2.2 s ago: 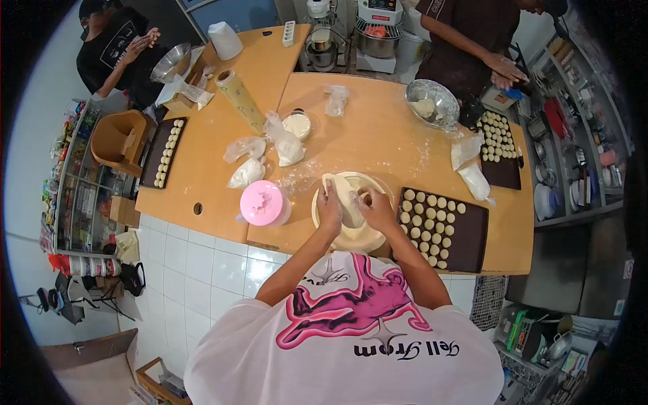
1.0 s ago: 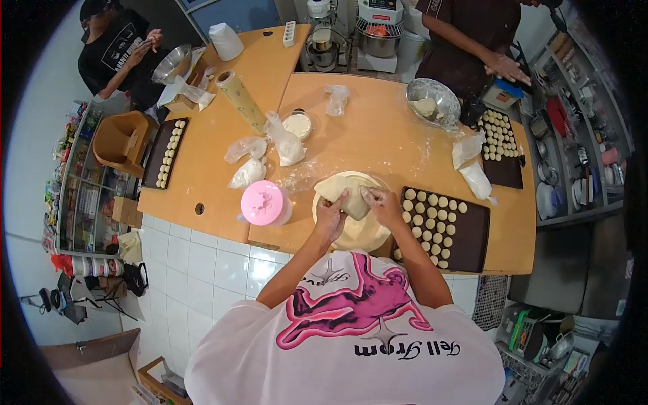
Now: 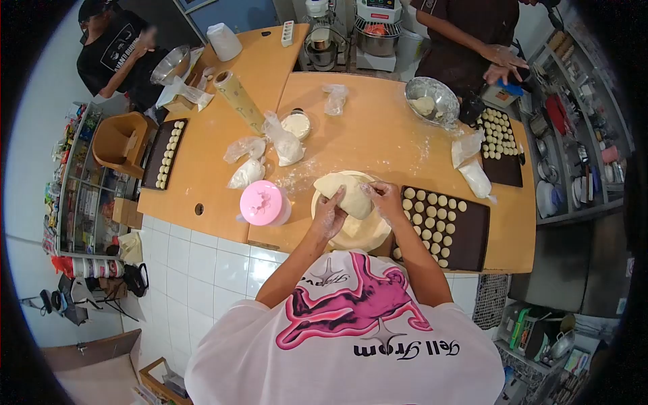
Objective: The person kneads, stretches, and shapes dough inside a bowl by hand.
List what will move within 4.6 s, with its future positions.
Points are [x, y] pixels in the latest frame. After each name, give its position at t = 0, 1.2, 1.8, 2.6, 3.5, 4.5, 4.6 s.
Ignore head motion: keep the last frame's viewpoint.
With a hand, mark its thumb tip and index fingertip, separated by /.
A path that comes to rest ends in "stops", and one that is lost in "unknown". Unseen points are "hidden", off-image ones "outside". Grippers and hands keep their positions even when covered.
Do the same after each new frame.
left hand: [341, 189]/[341, 180] [332, 183]/[339, 178] [328, 179]/[336, 174] [346, 189]/[353, 182] [362, 207]/[358, 184] [363, 209]/[360, 185] [353, 192]/[351, 182]
right hand: [363, 188]/[361, 185] [369, 188]/[365, 190] [362, 196]/[360, 201] [363, 202]/[365, 191] [362, 195]/[361, 190] [361, 185]/[358, 178] [366, 182]/[360, 173]

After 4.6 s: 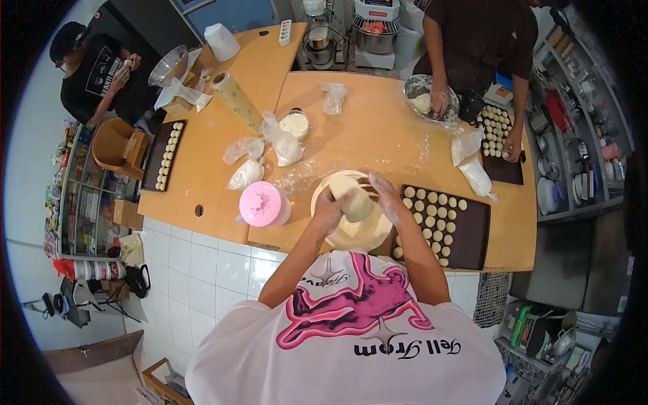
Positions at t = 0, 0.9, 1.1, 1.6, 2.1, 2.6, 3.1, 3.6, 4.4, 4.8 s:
large piece of pale dough: [352, 197] [343, 186] [340, 182] [365, 190] [372, 192] [371, 194] [368, 198] stops
left hand: [352, 192]/[350, 182] [328, 180]/[352, 176] [324, 177]/[347, 170] [347, 193]/[350, 197] [358, 196]/[351, 195] [360, 196]/[353, 191] [355, 193]/[353, 191] [350, 191]/[353, 194] [358, 190]/[357, 193] [358, 184]/[357, 188]
right hand: [365, 183]/[359, 173] [345, 219]/[345, 208] [363, 202]/[367, 193] [378, 183]/[373, 179] [379, 182]/[374, 180] [373, 187]/[369, 183] [372, 188]/[367, 185] [369, 188]/[364, 185] stops

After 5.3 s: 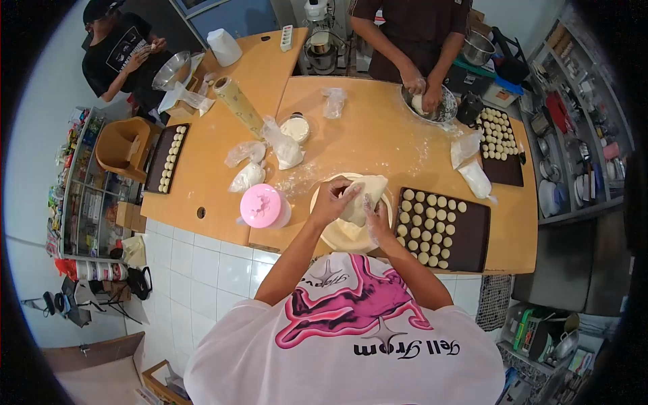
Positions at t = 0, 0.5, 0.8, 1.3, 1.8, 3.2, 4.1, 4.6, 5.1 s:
large piece of pale dough: [361, 198] [363, 199] [364, 197] [361, 203] [359, 204] [352, 212] [354, 210] [360, 204] [363, 202]
left hand: [360, 187]/[360, 188] [353, 183]/[358, 189] [354, 189]/[356, 189] [358, 193]/[358, 192] [363, 188]/[362, 191] [363, 190]/[356, 197] [357, 192]/[349, 199] [359, 195]/[353, 198] [360, 197]/[359, 192]
right hand: [364, 198]/[360, 193] [371, 194]/[363, 192] [372, 191]/[365, 189] [362, 202]/[358, 196] [359, 206]/[355, 202] [351, 214]/[347, 211] [354, 212]/[349, 209] [358, 208]/[354, 202] [361, 206]/[358, 200]

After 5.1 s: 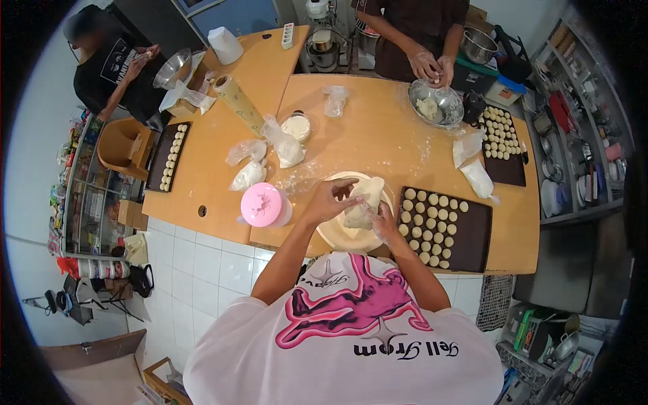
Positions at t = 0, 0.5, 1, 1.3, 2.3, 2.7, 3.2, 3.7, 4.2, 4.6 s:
large piece of pale dough: [363, 201] [366, 198] [373, 196] stops
left hand: [360, 197]/[359, 191] [361, 193]/[360, 194] [364, 193]/[360, 197] [367, 189]/[362, 189] [363, 194]/[359, 197] [359, 182]/[363, 182] [360, 193]/[358, 195] [361, 194]/[360, 190] [355, 188]/[360, 192] [360, 192]/[361, 196]
right hand: [362, 206]/[358, 199] [368, 199]/[363, 195] [374, 195]/[370, 190] [380, 190]/[374, 186] [384, 188]/[376, 181] [391, 185]/[385, 175] [387, 185]/[374, 178] [388, 187]/[384, 178] [388, 186]/[380, 178] [382, 188]/[378, 180]

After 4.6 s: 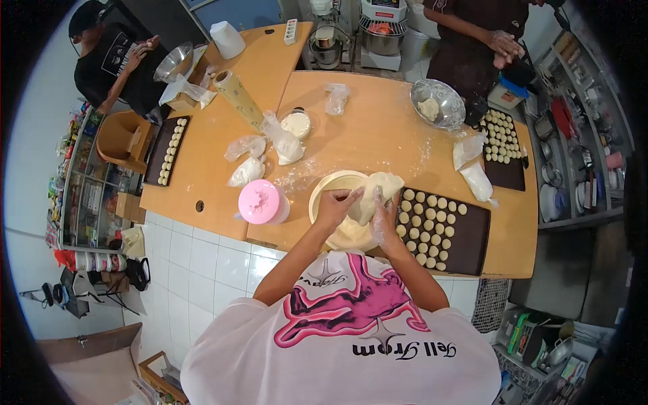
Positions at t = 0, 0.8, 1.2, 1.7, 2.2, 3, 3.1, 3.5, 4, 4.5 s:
large piece of pale dough: [373, 195] [371, 196] [371, 193] [373, 193] [373, 194] [377, 187] [376, 185] [372, 182] stops
left hand: [358, 192]/[359, 196] [358, 190]/[358, 194] [355, 196]/[352, 198] [358, 203]/[358, 193] [357, 191]/[359, 194] [356, 195]/[357, 197] [353, 194]/[353, 196] [350, 188]/[352, 184] [347, 186]/[347, 189] [355, 197]/[350, 204]
right hand: [381, 189]/[377, 181] [381, 188]/[376, 180] [386, 186]/[376, 178] [384, 186]/[383, 178] [385, 186]/[385, 178] [398, 181]/[386, 172] [398, 179]/[385, 170] [398, 174]/[382, 165] [391, 177]/[373, 169] [396, 178]/[378, 169]

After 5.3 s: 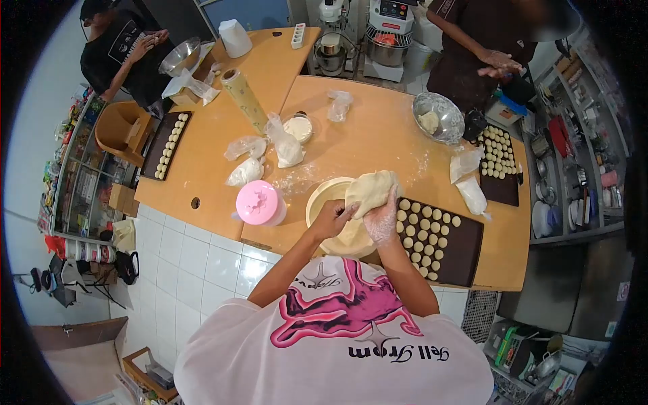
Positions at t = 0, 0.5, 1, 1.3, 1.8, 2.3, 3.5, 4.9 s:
large piece of pale dough: [371, 191] [371, 191] [373, 191] [374, 191] [362, 186] [333, 196] [336, 187] [343, 190]
left hand: [357, 205]/[349, 217] [359, 211]/[357, 223] [362, 217]/[358, 224] [363, 219]/[358, 224] [319, 188]/[333, 181] [294, 187]/[334, 176] [317, 173]/[323, 174] [329, 175]/[335, 174]
right hand: [397, 187]/[380, 176] [399, 186]/[383, 175] [401, 186]/[384, 176] [401, 185]/[383, 175] [352, 198]/[358, 183] [353, 199]/[352, 194] [343, 219]/[349, 228] [360, 203]/[368, 210]

